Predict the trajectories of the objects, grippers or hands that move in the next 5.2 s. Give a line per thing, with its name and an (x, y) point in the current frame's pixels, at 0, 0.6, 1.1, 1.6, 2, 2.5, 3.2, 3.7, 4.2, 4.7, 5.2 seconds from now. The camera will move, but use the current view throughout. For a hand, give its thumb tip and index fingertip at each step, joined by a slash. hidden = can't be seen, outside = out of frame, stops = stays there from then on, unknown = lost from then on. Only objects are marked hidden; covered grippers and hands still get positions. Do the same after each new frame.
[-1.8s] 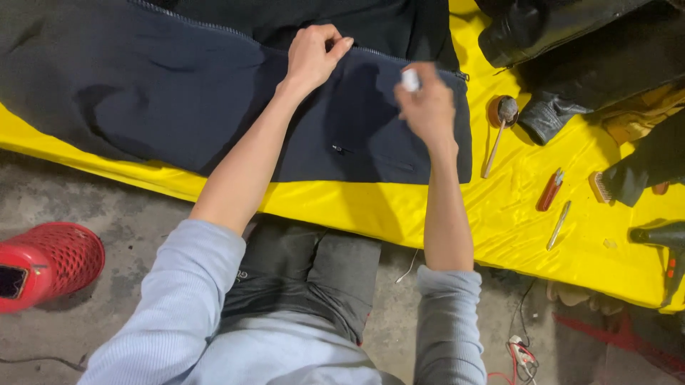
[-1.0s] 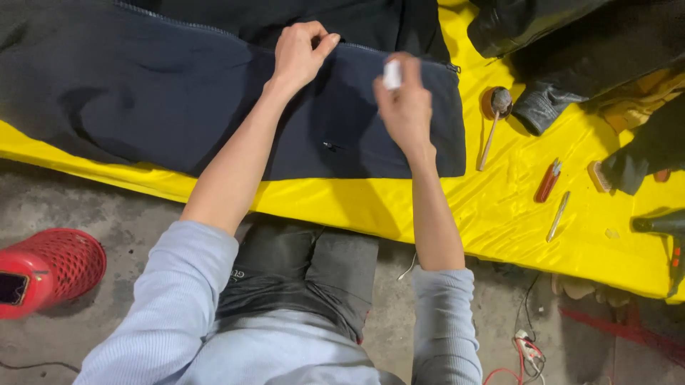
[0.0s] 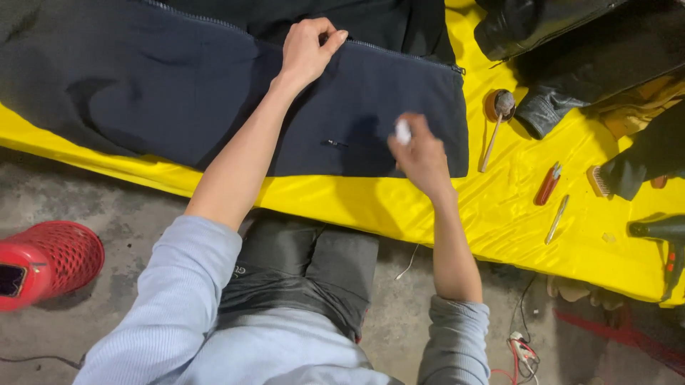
small spray bottle with white top: (404, 132) (399, 39) (425, 133) (432, 68) (371, 108) (551, 174) (543, 175) (537, 172) stops
wooden stick with gray cloth swab tip: (496, 132) (496, 132) (496, 132) (496, 132) (496, 132) (496, 132) (496, 132) (500, 131) (363, 87) (410, 89) (413, 99)
right hand: (394, 136)/(400, 120) (377, 46)/(389, 28) (410, 140)/(417, 123) (420, 69)/(432, 54) (362, 117)/(366, 97) (551, 161)/(565, 169) (536, 157)/(575, 172) (495, 141)/(499, 145) (378, 112)/(380, 98) (412, 111)/(413, 107) (411, 120)/(414, 116)

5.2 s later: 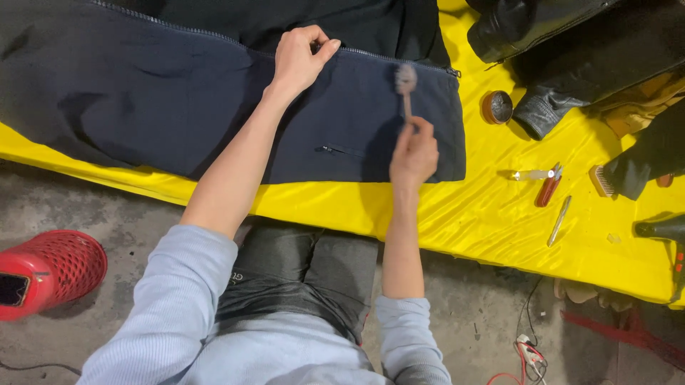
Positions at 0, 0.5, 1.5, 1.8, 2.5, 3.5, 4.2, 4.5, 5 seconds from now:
wooden stick with gray cloth swab tip: (407, 104) (401, 111) (401, 120) (347, 136) (381, 145) (355, 167) (403, 145) (331, 122) (337, 102)
right hand: (407, 125)/(409, 120) (400, 133)/(402, 128) (403, 143)/(403, 139) (363, 160)/(362, 153) (385, 172)/(387, 163) (363, 196)/(361, 176) (397, 168)/(400, 156) (341, 153)/(341, 136) (342, 136)/(344, 116)

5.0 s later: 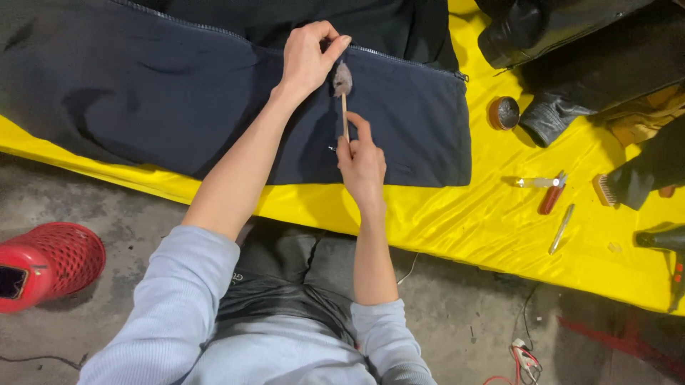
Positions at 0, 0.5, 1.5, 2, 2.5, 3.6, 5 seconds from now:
wooden stick with gray cloth swab tip: (344, 105) (350, 86) (336, 115) (344, 129) (338, 135) (362, 168) (376, 138)
right hand: (347, 139)/(350, 118) (354, 121)/(356, 100) (348, 145)/(347, 127) (355, 162)/(355, 145) (348, 167)/(348, 151) (373, 200)/(369, 181) (402, 140)/(392, 136)

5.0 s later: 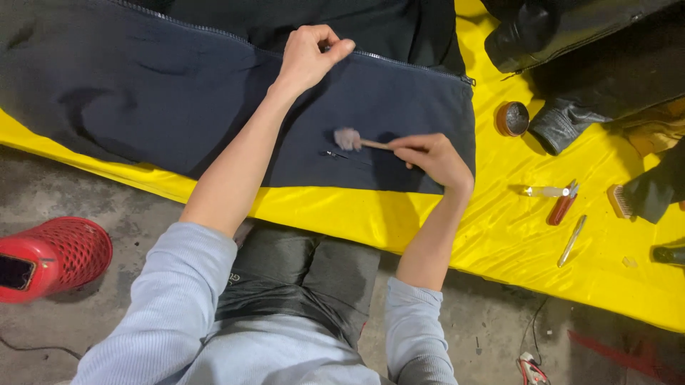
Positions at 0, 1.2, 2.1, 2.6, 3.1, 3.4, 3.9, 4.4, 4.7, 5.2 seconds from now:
wooden stick with gray cloth swab tip: (376, 144) (385, 90) (388, 140) (405, 98) (412, 96) (368, 111) (373, 123) (392, 142) (390, 131) (364, 113)
left hand: (350, 43)/(337, 57) (336, 20)/(339, 56) (349, 44)/(338, 57) (348, 41)/(338, 56) (339, 23)/(337, 56) (340, 24)/(339, 56) (339, 25)/(338, 57) (344, 30)/(323, 57) (344, 29)/(327, 58) (340, 27)/(334, 57)
right hand: (402, 146)/(393, 142) (396, 113)/(392, 108) (412, 145)/(405, 144) (417, 117)/(415, 114) (427, 115)/(427, 112) (392, 120)/(389, 115) (398, 127)/(395, 122) (414, 135)/(415, 137) (415, 126)/(415, 132) (393, 115)/(393, 118)

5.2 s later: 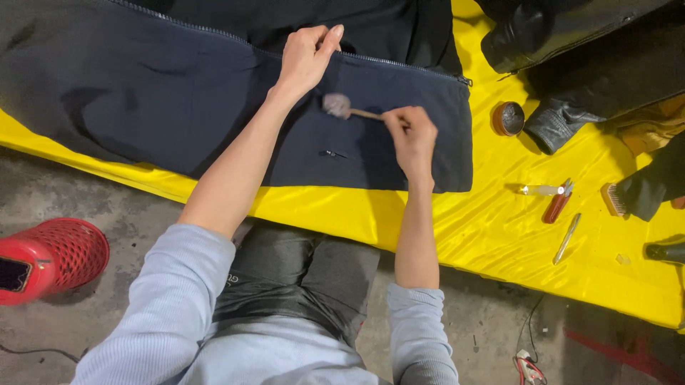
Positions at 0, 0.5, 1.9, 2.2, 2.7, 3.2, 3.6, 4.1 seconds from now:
wooden stick with gray cloth swab tip: (364, 113) (365, 91) (402, 118) (434, 109) (429, 104) (437, 104) (378, 129) (373, 126)
left hand: (340, 29)/(334, 58) (339, 27)/(336, 57) (346, 45)/(340, 53) stops
right hand: (393, 116)/(392, 119) (392, 109)/(390, 108) (426, 122)/(422, 126) (450, 117)/(447, 121) (447, 113)/(442, 118) (454, 111)/(451, 117) (402, 124)/(401, 128) (399, 121)/(396, 127)

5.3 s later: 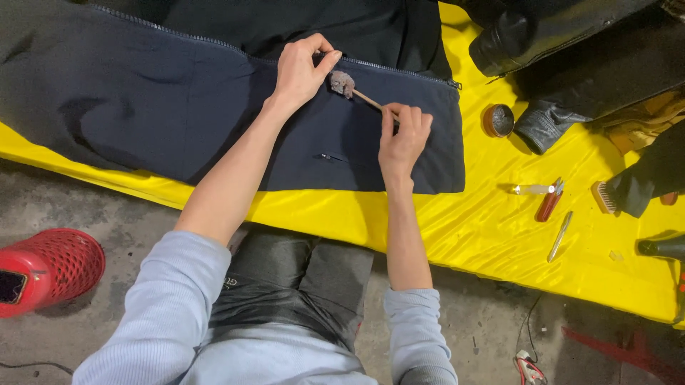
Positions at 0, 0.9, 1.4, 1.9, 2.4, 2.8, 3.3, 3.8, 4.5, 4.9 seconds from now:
wooden stick with gray cloth swab tip: (365, 98) (460, 125) (459, 125) (437, 135) (439, 138) (399, 148) (389, 152) (390, 131) (399, 98) (400, 100)
right hand: (392, 109)/(390, 110) (477, 135)/(474, 136) (476, 133)/(473, 135) (455, 138)/(450, 138) (457, 136)/(452, 136) (425, 143)/(421, 145) (415, 142)/(410, 147) (413, 128)/(413, 135) (420, 117)/(416, 117) (417, 118)/(414, 116)

